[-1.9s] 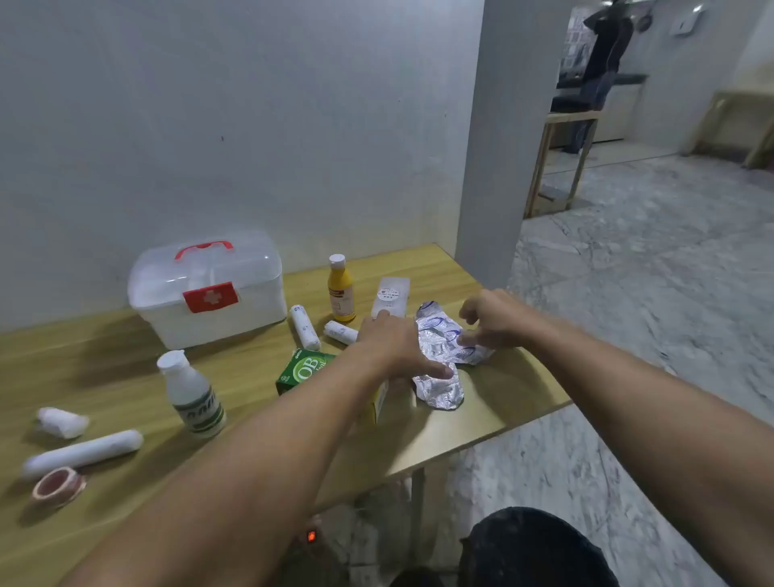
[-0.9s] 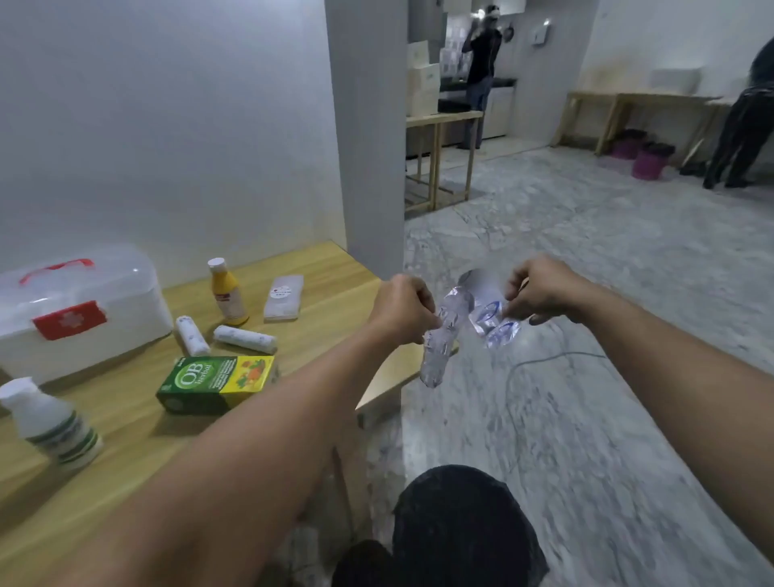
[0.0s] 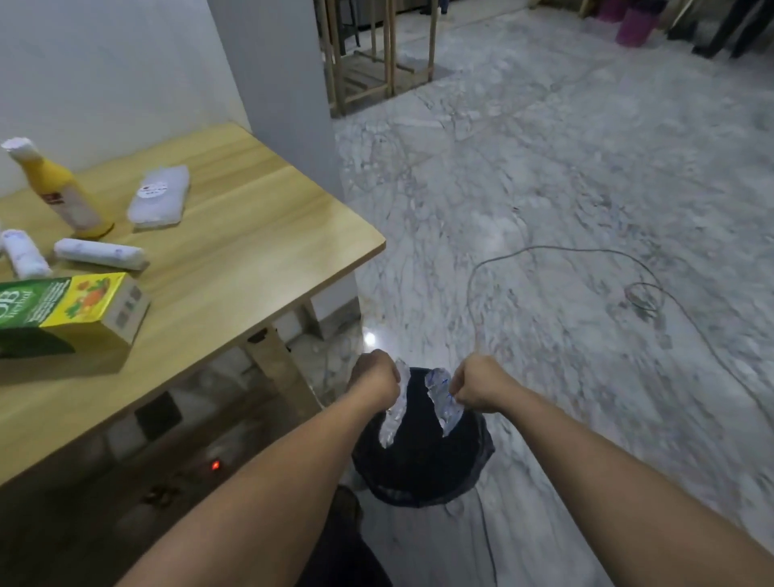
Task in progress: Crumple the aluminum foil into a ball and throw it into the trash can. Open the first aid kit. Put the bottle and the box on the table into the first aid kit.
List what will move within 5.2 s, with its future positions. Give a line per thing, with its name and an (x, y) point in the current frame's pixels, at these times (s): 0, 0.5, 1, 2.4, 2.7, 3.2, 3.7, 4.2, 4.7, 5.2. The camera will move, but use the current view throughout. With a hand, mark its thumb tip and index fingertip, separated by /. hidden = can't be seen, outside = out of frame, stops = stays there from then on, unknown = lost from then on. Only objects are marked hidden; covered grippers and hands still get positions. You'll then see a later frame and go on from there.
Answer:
crumpled silver foil piece: (394, 409) (394, 455) (394, 455) hidden hidden hidden hidden hidden hidden hidden
foil piece with blue print: (443, 401) (427, 439) (411, 481) hidden hidden hidden hidden hidden hidden hidden
left hand: (388, 384)/(395, 382) (393, 390)/(389, 377) (413, 333)/(398, 306) outside outside outside outside outside outside outside
right hand: (461, 395)/(453, 393) (442, 394)/(433, 389) (432, 313)/(429, 299) outside outside outside outside outside outside outside

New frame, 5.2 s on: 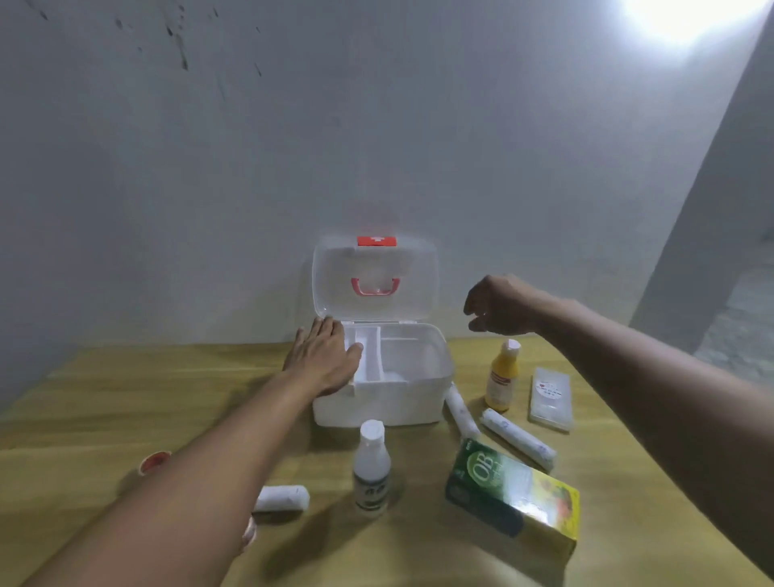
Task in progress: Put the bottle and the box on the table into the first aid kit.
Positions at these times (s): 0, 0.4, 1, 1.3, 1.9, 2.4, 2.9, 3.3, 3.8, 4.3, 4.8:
yellow bottle with white cap: (503, 376) (511, 383) (448, 318) (492, 369) stops
green and yellow medicine box: (513, 497) (513, 497) (513, 497) (513, 497) (514, 499) (450, 339) (395, 364) (392, 363) (396, 370) stops
flat white plastic packet: (551, 398) (551, 398) (551, 398) (551, 398) (551, 398) (551, 398) (551, 398) (551, 398) (551, 398) (551, 398) (566, 364)
left hand: (356, 341)/(336, 315) (365, 352)/(347, 318) (358, 352)/(355, 325) (359, 351)/(355, 325) (359, 352)/(355, 326) (359, 352)/(355, 326) (359, 351)/(355, 324) (359, 352)/(354, 325) (357, 351)/(354, 324) (375, 334)/(362, 311) (382, 344)/(363, 321)
right hand: (468, 324)/(464, 312) (512, 348)/(501, 344) (462, 279)/(449, 273) (498, 336)/(489, 333) (500, 511)/(512, 468) (445, 345)/(437, 314) (394, 381)/(396, 355) (393, 379)/(397, 351) (415, 351)/(407, 340) (537, 364)/(542, 369) (550, 381)/(568, 385)

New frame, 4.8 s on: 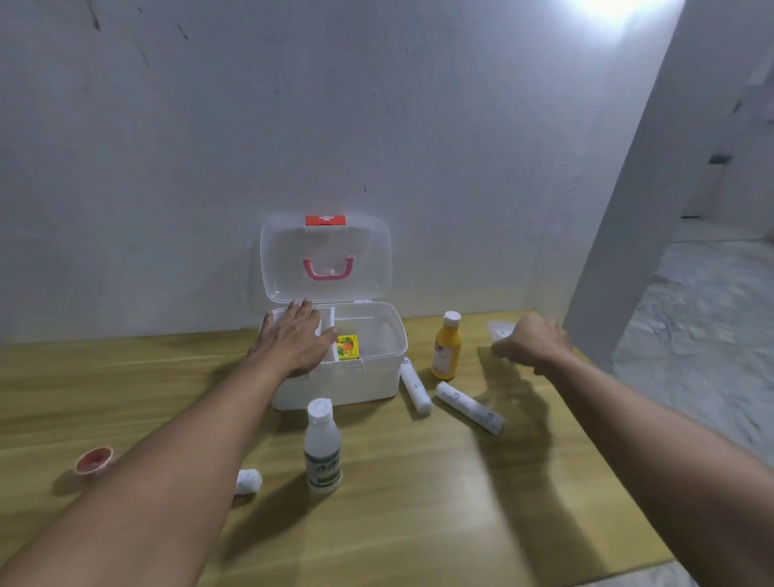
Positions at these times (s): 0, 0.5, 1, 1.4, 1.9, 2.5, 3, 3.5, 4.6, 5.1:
yellow bottle with white cap: (446, 346) (446, 346) (446, 346) (446, 346) (446, 346) (446, 346) (437, 359) (415, 283) (346, 344) (346, 344)
flat white plastic packet: (503, 333) (383, 298) (350, 337) (343, 335) (345, 340) (345, 340) (345, 340) (345, 340) hidden hidden
white bottle with green label: (322, 445) (322, 445) (322, 445) (322, 445) (322, 445) (322, 445) (322, 445) (322, 445) (322, 445) (363, 337)
wrapped gauze roll with blue print: (469, 408) (469, 408) (469, 408) (469, 408) (469, 408) (437, 408) (430, 403) stops
left hand: (334, 325)/(316, 303) (309, 332)/(314, 301) (310, 331)/(313, 299) (315, 330)/(316, 303) (318, 327)/(323, 306) (320, 326)/(322, 306) (319, 325)/(321, 306) (315, 328)/(325, 304) (322, 328)/(326, 300) (320, 323)/(330, 304)
right hand: (496, 352)/(513, 355) (417, 306)/(409, 289) (370, 348)/(355, 325) (348, 352)/(346, 318) (451, 373)/(457, 365) (422, 375)/(430, 373) (451, 326)/(451, 320) (428, 256)/(421, 240) (334, 419)/(303, 390) (371, 310)/(362, 291)

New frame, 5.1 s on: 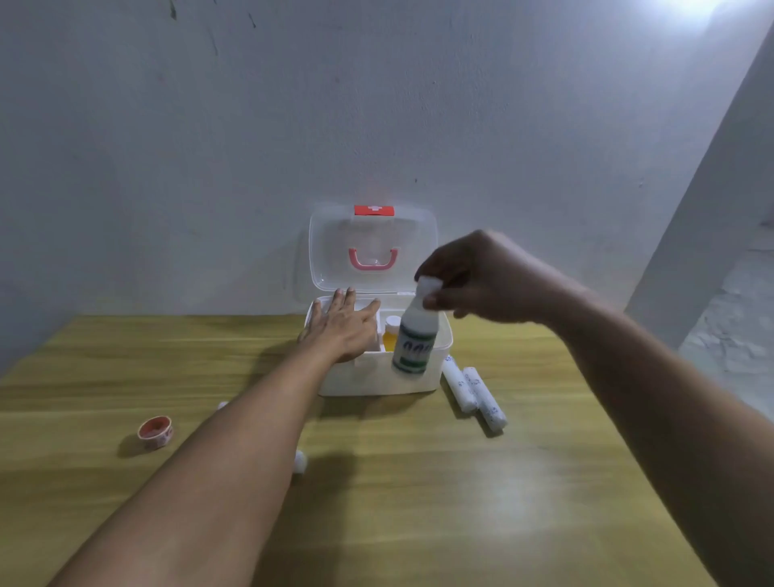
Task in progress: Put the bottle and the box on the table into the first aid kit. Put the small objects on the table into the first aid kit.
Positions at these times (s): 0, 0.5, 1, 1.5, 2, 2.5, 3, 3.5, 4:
wrapped gauze roll with blue print: (485, 398) (485, 398) (485, 398) (494, 405) (463, 294) hidden hidden hidden hidden
wrapped gauze roll with blue print: (460, 385) (460, 385) (460, 385) (468, 390) (444, 284) hidden hidden hidden hidden
left hand: (366, 312)/(375, 294) (370, 314)/(375, 294) (370, 314)/(375, 293) (370, 314)/(375, 293) (369, 314)/(375, 294) (372, 314)/(375, 293) (359, 291)/(362, 278) (261, 391)/(266, 379) (302, 459)/(291, 439)
right hand: (426, 302)/(417, 282) (420, 315)/(418, 301) (470, 315)/(467, 311) (467, 398)/(454, 360) (437, 289)/(455, 244) (422, 336)/(418, 334) (389, 313)/(393, 297) (388, 321)/(394, 306) (389, 323)/(391, 315)

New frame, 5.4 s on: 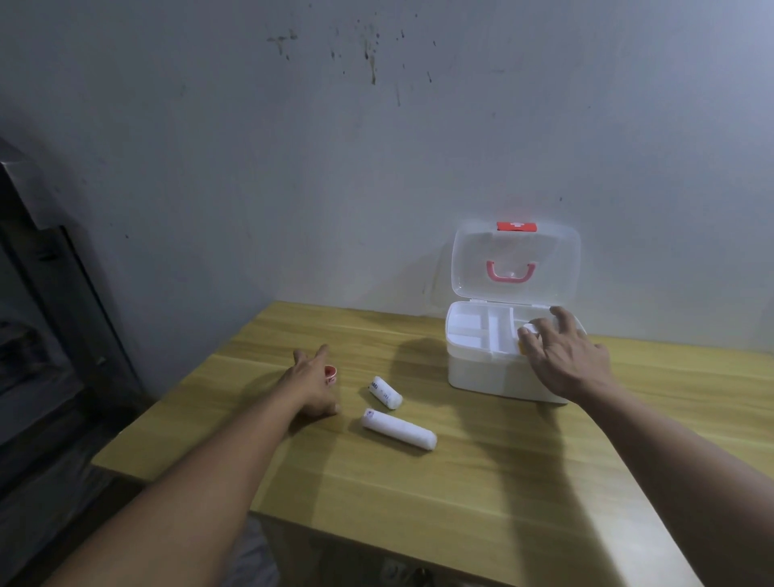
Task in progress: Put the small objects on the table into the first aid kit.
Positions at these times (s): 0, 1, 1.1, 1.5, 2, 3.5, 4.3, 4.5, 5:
red and white tape roll: (329, 375) (479, 308) (481, 312) (479, 334) stops
long white bandage roll: (399, 430) (399, 430) (399, 430) (399, 430) (399, 430) (399, 430) (399, 430) (409, 433) (408, 397)
left hand: (341, 411)/(324, 347) (478, 322)/(489, 299) (480, 327)/(492, 304) (485, 337)/(487, 316) (471, 336)/(478, 318) (482, 319)/(466, 316) (407, 414)/(408, 382) (396, 448)/(409, 396) (388, 407)/(393, 388)

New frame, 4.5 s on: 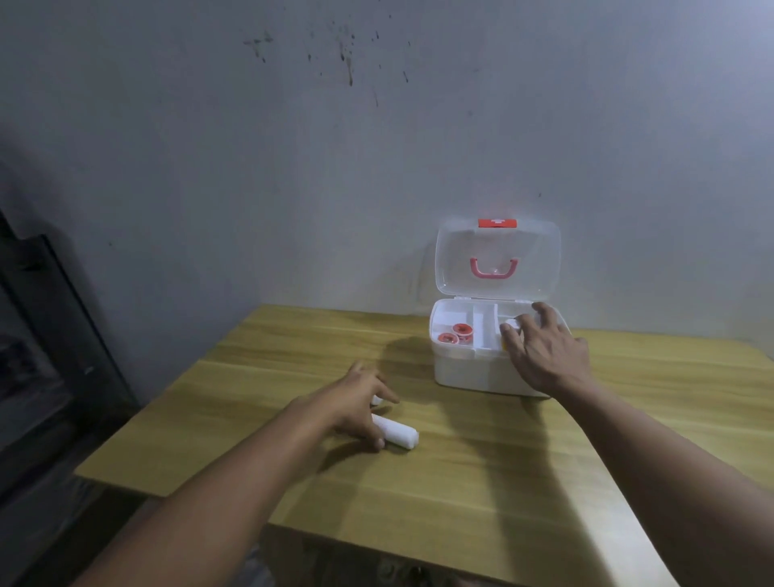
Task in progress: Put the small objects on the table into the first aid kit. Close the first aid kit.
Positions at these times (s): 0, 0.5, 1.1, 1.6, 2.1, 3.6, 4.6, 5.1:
translucent first aid kit with red latch: (496, 317) (496, 317) (496, 317) (496, 317) (496, 317) (499, 319) (498, 339) (497, 340)
long white bandage roll: (392, 431) (391, 396) (469, 298) (474, 295) (486, 324) stops
short white bandage roll: (376, 399) hidden hidden (462, 314) hidden hidden hidden hidden
left hand: (382, 446)/(395, 394) (374, 406)/(380, 386) (452, 312)/(457, 296) (461, 305)/(464, 295) (476, 296)/(473, 310) (454, 293)/(453, 274) (492, 365)/(475, 297) (491, 359)/(477, 297)
right hand: (508, 324)/(514, 325) (508, 324)/(513, 326) (507, 324)/(513, 322) (508, 323)/(515, 323) (509, 323)/(516, 321) (517, 240)/(510, 231) (513, 363)/(533, 301) (512, 361)/(534, 306)

